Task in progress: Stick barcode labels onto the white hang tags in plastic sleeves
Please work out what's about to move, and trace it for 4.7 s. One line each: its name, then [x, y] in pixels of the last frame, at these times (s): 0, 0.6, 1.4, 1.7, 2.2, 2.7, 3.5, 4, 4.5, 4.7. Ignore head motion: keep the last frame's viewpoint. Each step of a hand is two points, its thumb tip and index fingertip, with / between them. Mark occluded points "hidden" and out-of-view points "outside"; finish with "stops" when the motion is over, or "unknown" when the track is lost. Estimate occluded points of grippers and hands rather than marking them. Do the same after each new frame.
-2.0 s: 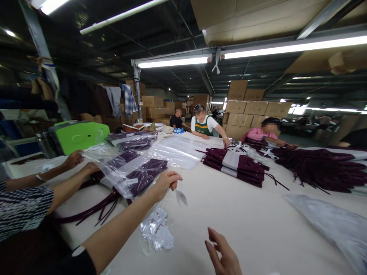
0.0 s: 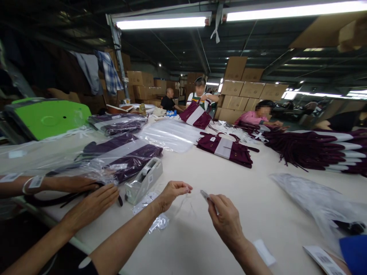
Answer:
white hang tag in plastic sleeve: [205, 196] [221, 194] [225, 258] [233, 263] [236, 266] [238, 274] outside [228, 270] [228, 269] [226, 267]
left hand: [190, 190]/[191, 192] [196, 193]/[197, 194] [212, 241]/[220, 237] [236, 251]/[226, 256] [231, 274]/outside outside outside [199, 254]/[199, 260] [210, 265]/[217, 265] [210, 265]/[218, 266]
right hand: [211, 200]/[206, 199] [224, 197]/[221, 196] [232, 273]/[222, 256] outside/[228, 262] outside/[247, 262] [234, 272]/[228, 274] [239, 268]/outside [239, 266]/outside [240, 266]/outside [261, 255]/[265, 261]

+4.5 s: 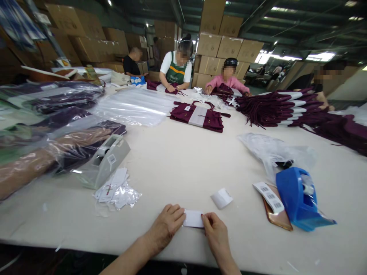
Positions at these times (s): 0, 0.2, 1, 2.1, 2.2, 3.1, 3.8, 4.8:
small white label backing paper: [221, 199] [222, 198] [203, 230] [196, 247] [192, 244] hidden hidden hidden
single barcode label: hidden hidden hidden hidden [206, 229] hidden hidden [175, 238]
left hand: [180, 218]/[187, 216] [181, 219]/[188, 217] [206, 229]/[207, 231] [196, 247]/[197, 247] [189, 246]/[192, 246] unknown
right hand: [204, 212]/[207, 221] [222, 199]/[225, 202] [206, 231]/[203, 213] [206, 223]/[200, 234] [215, 222]/[205, 226] [244, 268]/[202, 218] outside/[207, 221] [198, 233]/[198, 235]

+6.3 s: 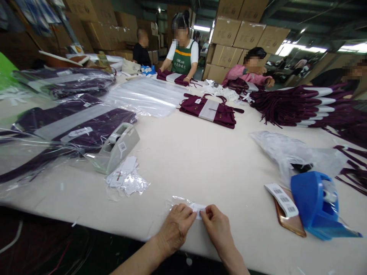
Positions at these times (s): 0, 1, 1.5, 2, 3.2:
white hang tag in plastic sleeve: [196, 209] [196, 209] [196, 209] [181, 213] [180, 223]
single barcode label: [199, 212] [198, 216] [198, 216] [187, 216] [182, 228]
left hand: [193, 219]/[198, 214] [186, 214]/[191, 199] [187, 214]/[189, 199] [160, 210]/[163, 204] [151, 199]/[149, 204]
right hand: [203, 210]/[205, 214] [207, 228]/[212, 211] [193, 223]/[195, 207] [189, 211]/[190, 199] [187, 218]/[185, 210]

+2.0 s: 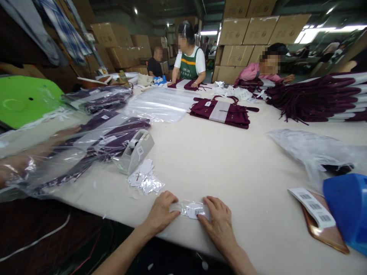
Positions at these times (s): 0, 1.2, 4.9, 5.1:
white hang tag in plastic sleeve: [193, 209] [193, 216] [260, 166] [260, 166]
white hang tag in plastic sleeve: hidden hidden [142, 152] [189, 183]
single barcode label: [198, 212] [194, 222] hidden hidden
left hand: [174, 210]/[177, 204] [166, 198]/[164, 203] [142, 153]/[150, 158] [186, 180]/[190, 191]
right hand: [202, 213]/[204, 200] [201, 219]/[198, 211] unknown

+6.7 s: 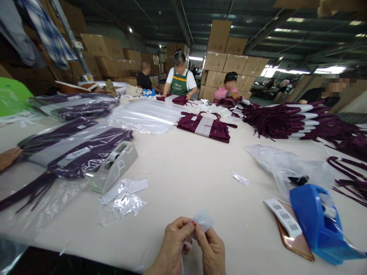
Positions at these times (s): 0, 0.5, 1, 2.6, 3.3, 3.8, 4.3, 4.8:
white hang tag in plastic sleeve: [202, 222] [193, 232] [201, 234] [205, 226] stops
strip of barcode labels: [283, 216] [283, 216] [283, 216] [286, 211] [216, 226] [210, 253] stops
left hand: [195, 221]/[193, 226] [188, 223]/[185, 231] [179, 225]/[180, 230] unknown
right hand: [196, 227]/[191, 227] [209, 220]/[207, 226] [213, 225]/[211, 233] [282, 216]/[291, 212] [214, 241]/[227, 226] [211, 254]/[206, 239] [214, 252]/[205, 246] [212, 248]/[203, 250]

